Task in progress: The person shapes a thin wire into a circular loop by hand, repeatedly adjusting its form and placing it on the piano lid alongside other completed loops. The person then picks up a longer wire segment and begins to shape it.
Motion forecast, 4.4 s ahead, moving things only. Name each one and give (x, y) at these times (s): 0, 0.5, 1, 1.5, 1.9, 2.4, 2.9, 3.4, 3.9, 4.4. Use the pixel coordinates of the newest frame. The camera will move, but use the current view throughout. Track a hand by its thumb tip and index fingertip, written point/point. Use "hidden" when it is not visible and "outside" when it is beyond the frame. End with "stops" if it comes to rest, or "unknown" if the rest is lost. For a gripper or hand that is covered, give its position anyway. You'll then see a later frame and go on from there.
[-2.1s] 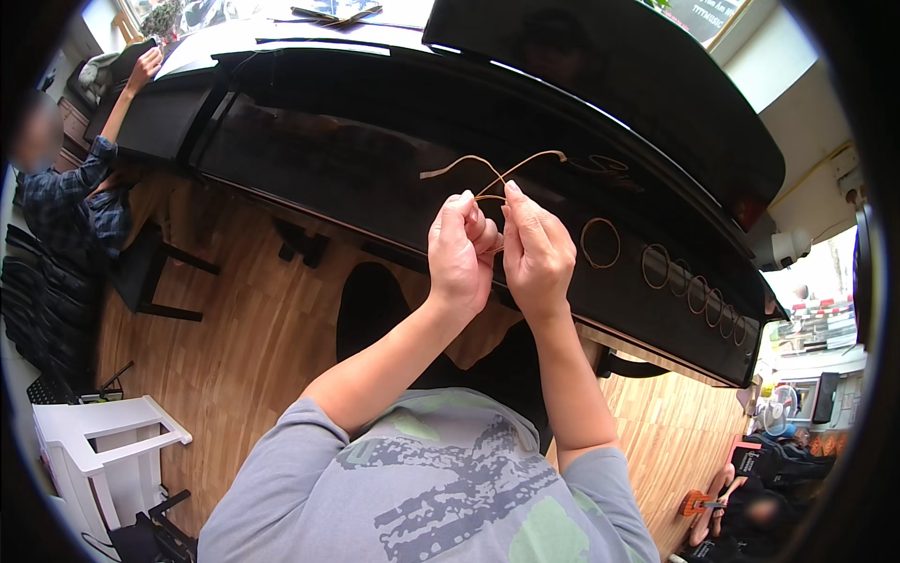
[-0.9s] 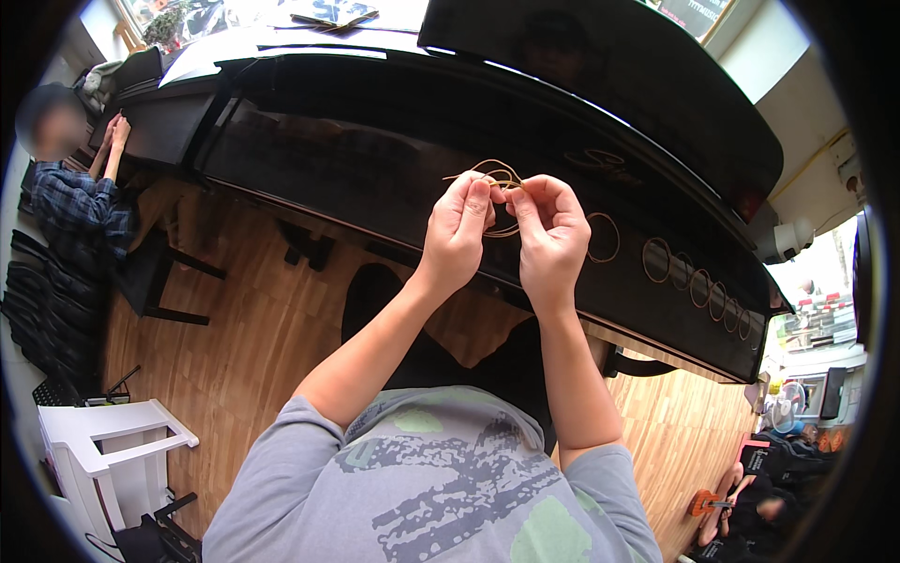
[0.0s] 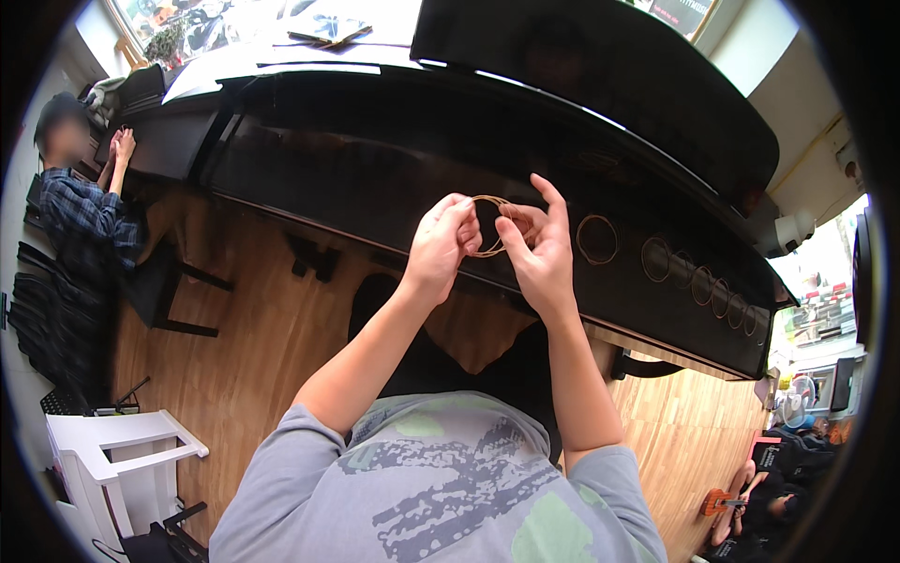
thin gold wire string: (487, 225) (439, 276) (460, 312) (472, 327) (460, 342) (460, 334) (473, 324) (469, 328) (447, 289) (498, 294)
left hand: (462, 197)/(466, 218) (399, 254)/(414, 260) (415, 341)/(430, 323) (377, 327)/(356, 258) (435, 345)/(436, 337) (441, 332)/(452, 283) (427, 317)/(436, 321) (462, 310)/(461, 309) (421, 270)/(434, 278) (461, 287)/(476, 293)
right hand: (505, 221)/(532, 182) (508, 279)/(505, 247) (510, 323)/(490, 312) (509, 361)/(478, 361) (479, 346)/(467, 343) (486, 335)/(475, 330) (505, 320)/(498, 316) (479, 316)/(471, 314) (504, 327)/(494, 340) (544, 298)/(529, 292)

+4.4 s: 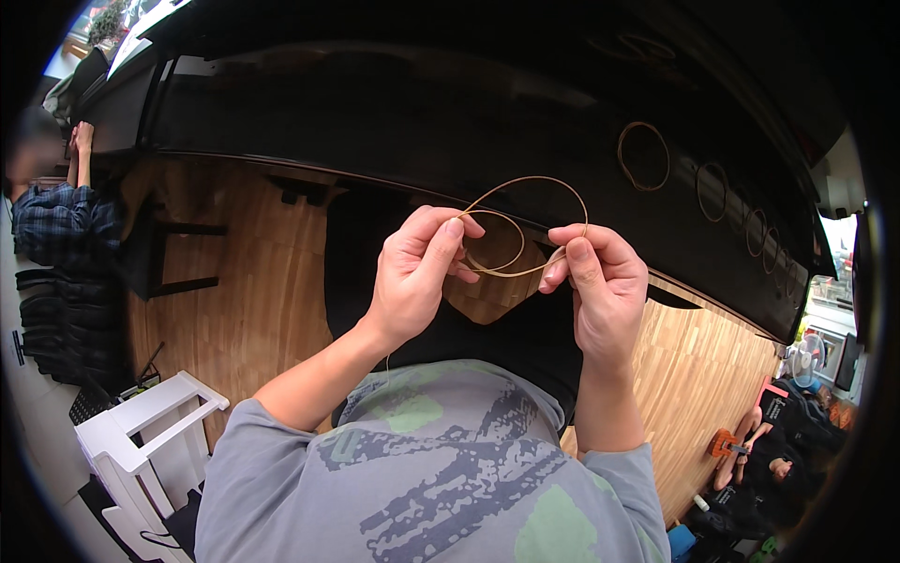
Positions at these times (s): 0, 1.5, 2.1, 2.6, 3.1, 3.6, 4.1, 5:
thin gold wire string: (509, 234) (520, 218) (506, 220) (486, 205) (510, 208) (461, 252) (504, 262) (455, 180)
left hand: (454, 223)/(477, 228) (469, 237)/(475, 206) (463, 222)/(474, 196) (444, 213)/(442, 196) (478, 247)/(468, 237) (471, 237)/(475, 215) (473, 237)/(488, 230) (432, 197)/(428, 171)
right hand: (578, 244)/(554, 232) (599, 231)/(585, 226) (522, 273)/(528, 259) (565, 233)/(559, 238) (577, 204)/(568, 210) (486, 306)/(497, 286) (529, 200)/(478, 195) (533, 218)/(512, 214)

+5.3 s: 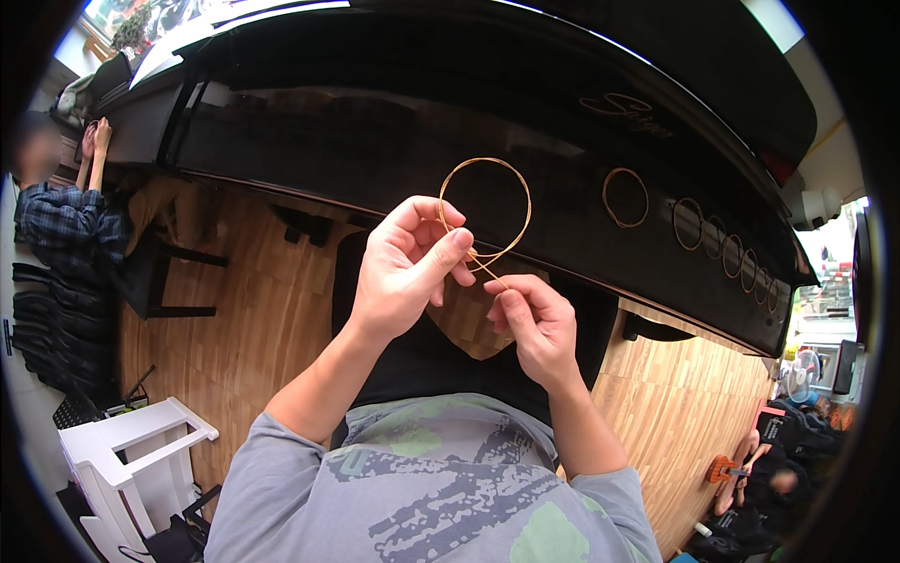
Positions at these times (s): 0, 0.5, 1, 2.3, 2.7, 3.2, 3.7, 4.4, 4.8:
thin gold wire string: (485, 211) (486, 215) (497, 292) (482, 320) (462, 286) (470, 306) (485, 252) (469, 269) (477, 281)
left hand: (460, 231)/(460, 219) (461, 239)/(471, 245) (467, 299)/(481, 298) (460, 312)/(446, 315) (440, 250)/(428, 262) (466, 282)/(449, 287) (456, 249)/(456, 252) (466, 252)/(470, 227) (476, 258)/(485, 246)
right hand: (504, 296)/(491, 288) (510, 292)/(506, 279) (510, 313)/(514, 287) (481, 311)/(503, 313) (494, 297)/(494, 295) (514, 274)/(503, 281) (523, 277)/(515, 272) (485, 276)/(496, 295) (482, 278)/(505, 305)

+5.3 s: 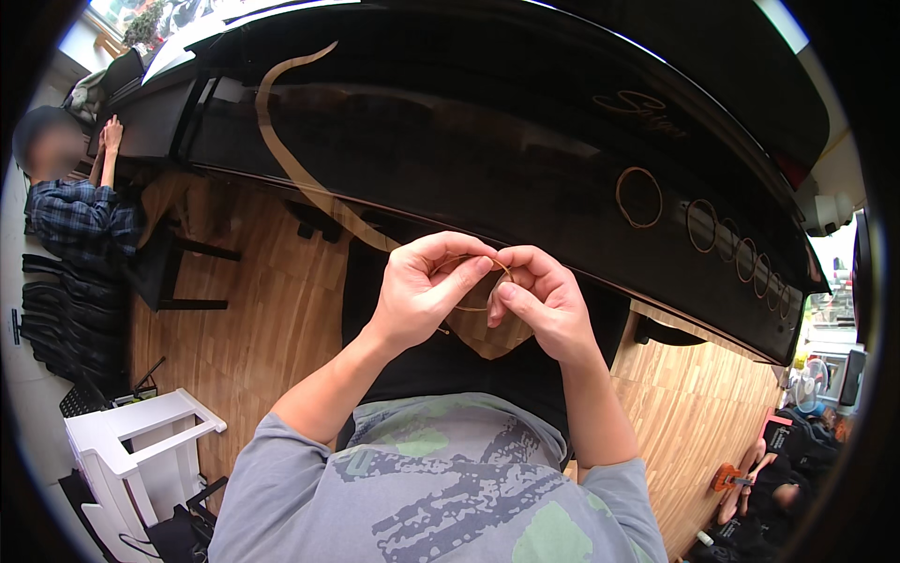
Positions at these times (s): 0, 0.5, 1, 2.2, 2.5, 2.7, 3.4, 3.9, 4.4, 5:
thin gold wire string: (471, 279) (463, 265) (468, 265) (466, 300) (491, 354) (493, 399) (467, 301) (514, 244) (534, 233) (545, 239)
left hand: (482, 258)/(490, 246) (430, 236)/(446, 200) (448, 246)/(475, 235) (469, 284)/(469, 253) (469, 326)/(490, 332) (476, 367)/(494, 375) (467, 294)/(472, 292) (494, 240)/(507, 232) (504, 210)/(516, 236) (522, 196)/(552, 194)
right hand: (511, 281)/(494, 262) (505, 252)/(498, 246) (493, 249)/(478, 252) (485, 287)/(464, 272) (499, 340)/(473, 324) (503, 383)/(489, 366) (555, 260)/(554, 283) (532, 277)/(533, 273) (559, 283)/(553, 262) (568, 254)/(569, 234)

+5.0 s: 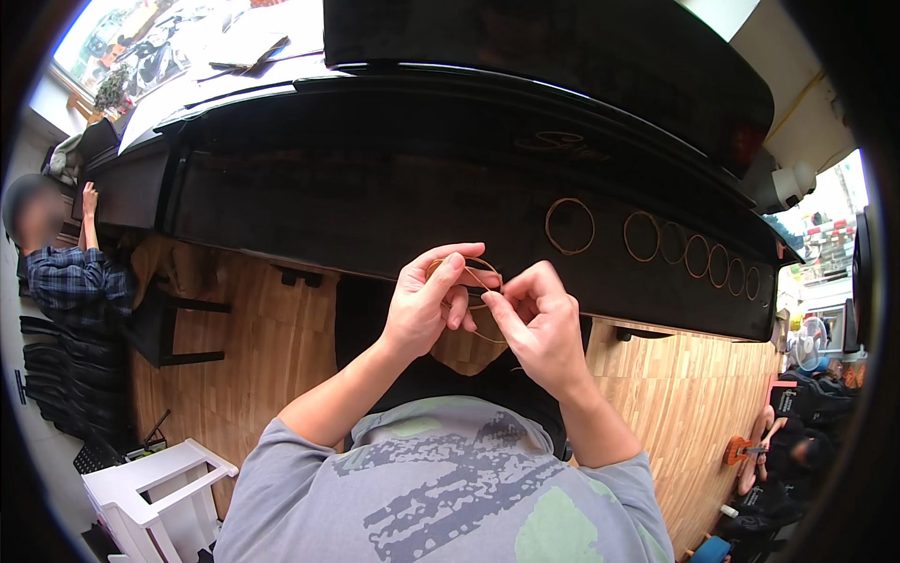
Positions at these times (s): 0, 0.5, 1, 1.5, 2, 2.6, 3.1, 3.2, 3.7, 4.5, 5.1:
thin gold wire string: (475, 289) (479, 288) (478, 303) (471, 276) (463, 270) (462, 292) (470, 284) (469, 280) (469, 271) (481, 268) (475, 264)
left hand: (451, 256)/(480, 247) (467, 254)/(487, 247) (474, 273)/(486, 255) (444, 248)/(462, 241) (474, 259)/(481, 245) (468, 267)/(473, 262) (457, 252)/(481, 250) (454, 249)/(476, 248) (458, 255)/(473, 250) (442, 236)/(458, 265) (430, 222)/(439, 263)
right hand: (497, 298)/(497, 280) (498, 273)/(506, 273) (484, 277)/(479, 269) (500, 274)/(499, 277) (488, 261)/(503, 267) (481, 270)/(478, 273) (525, 237)/(518, 254) (521, 244)/(518, 258) (511, 263)/(508, 266) (531, 278)/(530, 287) (491, 281)/(500, 289)

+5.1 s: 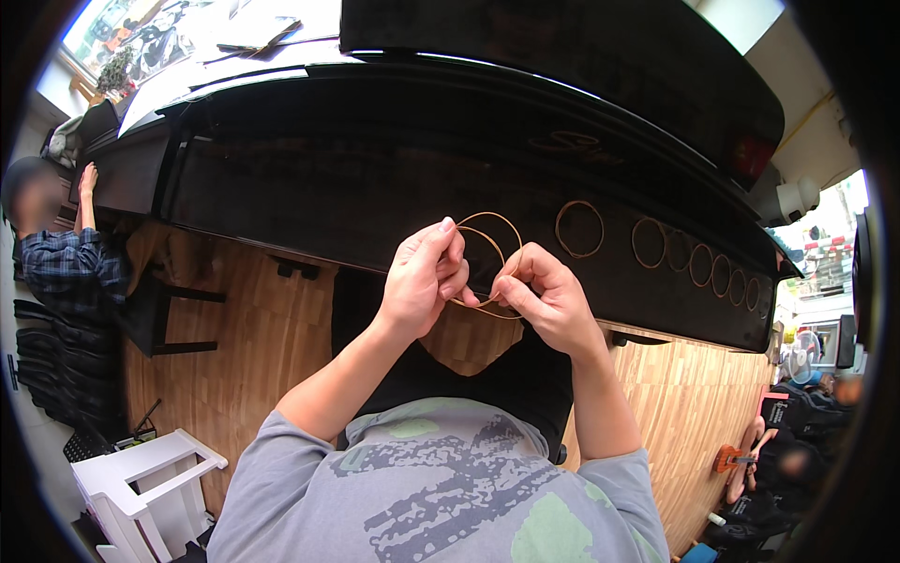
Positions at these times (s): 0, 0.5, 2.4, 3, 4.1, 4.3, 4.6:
left hand: (442, 217)/(450, 259) (444, 221)/(443, 267) (474, 252)/(493, 236) (469, 249)/(489, 247) (457, 229)/(474, 231) (447, 222)/(457, 230) (446, 219)/(457, 225)
right hand: (502, 280)/(510, 289) (540, 279)/(518, 299) (515, 262)/(512, 254) (517, 271)/(518, 268) (525, 276)/(513, 254) stops

